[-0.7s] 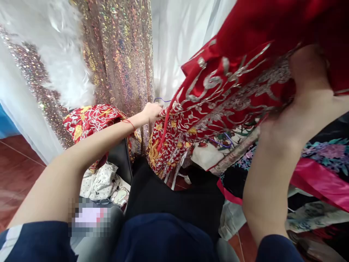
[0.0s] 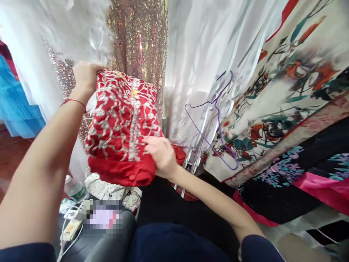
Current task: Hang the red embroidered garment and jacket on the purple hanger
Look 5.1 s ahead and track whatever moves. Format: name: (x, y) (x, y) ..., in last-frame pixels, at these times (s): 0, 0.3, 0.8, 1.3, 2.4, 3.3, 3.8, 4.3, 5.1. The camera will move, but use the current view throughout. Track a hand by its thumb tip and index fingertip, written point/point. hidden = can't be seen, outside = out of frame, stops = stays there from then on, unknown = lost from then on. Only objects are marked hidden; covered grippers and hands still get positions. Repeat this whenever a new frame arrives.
red embroidered skirt: (124, 124) (111, 145) (113, 152) (119, 153) (115, 151) (169, 145) (204, 142) (181, 167) (183, 163)
purple wire hanger: (214, 122) (214, 122) (214, 122) (214, 122) (214, 122) (214, 122) (214, 122) (201, 112) (212, 118)
left hand: (101, 72)/(102, 69) (88, 104)/(99, 104) (117, 104)/(120, 105) unknown
right hand: (144, 155)/(140, 150) (108, 189)/(108, 187) (116, 192)/(114, 190) (115, 202)/(112, 200) (115, 174)/(104, 173) unknown

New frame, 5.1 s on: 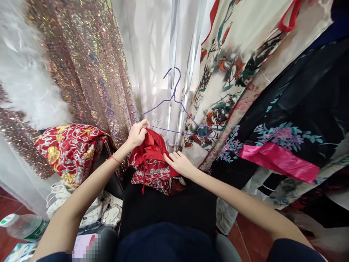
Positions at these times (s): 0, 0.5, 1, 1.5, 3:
red embroidered skirt: (153, 164) (157, 168) (159, 162) (159, 159) (179, 153)
left hand: (147, 129)/(147, 130) (154, 141)/(153, 142) (160, 133)/(160, 137) (158, 128)/(158, 130) (162, 133)/(164, 133)
right hand: (171, 159)/(164, 155) (179, 175)/(172, 173) (178, 181)/(173, 180) (176, 178)/(174, 182) (213, 141)/(208, 146)

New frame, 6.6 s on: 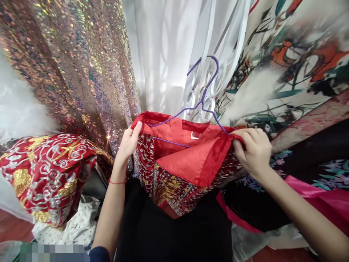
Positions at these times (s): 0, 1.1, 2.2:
red embroidered skirt: (180, 166) (184, 165) (187, 178)
purple wire hanger: (192, 124) (204, 121) (204, 121)
right hand: (233, 138)/(227, 135) (163, 124)/(162, 125) (166, 88)/(168, 90)

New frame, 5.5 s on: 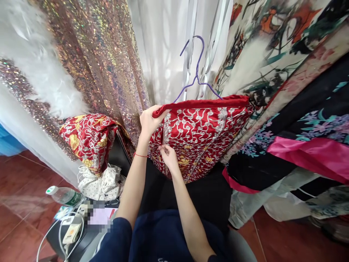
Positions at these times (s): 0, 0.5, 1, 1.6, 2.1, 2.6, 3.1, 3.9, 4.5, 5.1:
red embroidered skirt: (196, 137) (196, 136) (196, 137) (196, 136) (192, 139) (186, 142) (187, 139) (176, 140) (177, 153) (183, 150)
purple wire hanger: (196, 91) (196, 91) (196, 91) (196, 91) (196, 91) (196, 91) (196, 91) (179, 93) (173, 94) (179, 98)
right hand: (160, 146)/(160, 150) (163, 144)/(162, 149) (163, 150)/(161, 155) (162, 148)/(160, 152) (164, 120)/(160, 126) (181, 110)/(180, 117) (243, 104)/(241, 109) (213, 97)/(211, 104) (192, 111)/(195, 123) (204, 116)/(213, 125)

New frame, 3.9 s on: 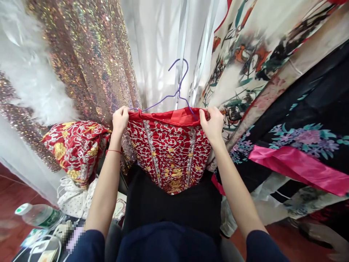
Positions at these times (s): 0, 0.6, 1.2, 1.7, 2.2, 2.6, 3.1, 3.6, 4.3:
red embroidered skirt: (169, 149) (170, 162) (176, 158) (179, 165) (179, 164) (183, 162) (182, 165) (182, 186) (182, 181)
purple wire hanger: (172, 106) (166, 106) (172, 110) (171, 111) (170, 110) (170, 111) (172, 114) (176, 114) (176, 115)
left hand: (128, 109)/(131, 114) (154, 139)/(148, 144) (154, 141)/(154, 148) (169, 208)/(168, 197) (172, 127)/(168, 122) (185, 136)/(175, 142) (192, 137)/(182, 142) (195, 138)/(184, 142) (195, 138)/(186, 143)
right hand: (201, 111)/(200, 116) (184, 122)/(186, 133) (194, 126)/(202, 135) (193, 126)/(202, 135) (194, 126)/(205, 134) (210, 115)/(211, 130) (214, 104)/(222, 118) (207, 149)/(207, 153) (208, 146)/(206, 150)

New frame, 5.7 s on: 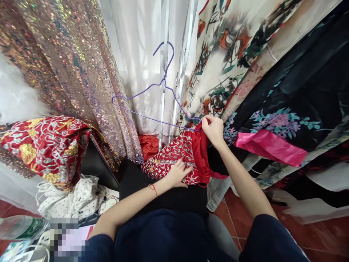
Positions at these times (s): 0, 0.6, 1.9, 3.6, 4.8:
red embroidered skirt: (183, 154) (181, 159) (168, 157) (164, 151) (173, 163)
left hand: (188, 190)/(193, 168) (159, 161)/(159, 161) (148, 142)/(140, 151) (150, 141)/(137, 149) (167, 134)/(160, 135)
right hand: (204, 120)/(200, 123) (209, 131)/(204, 133) (199, 136)/(200, 133) unknown

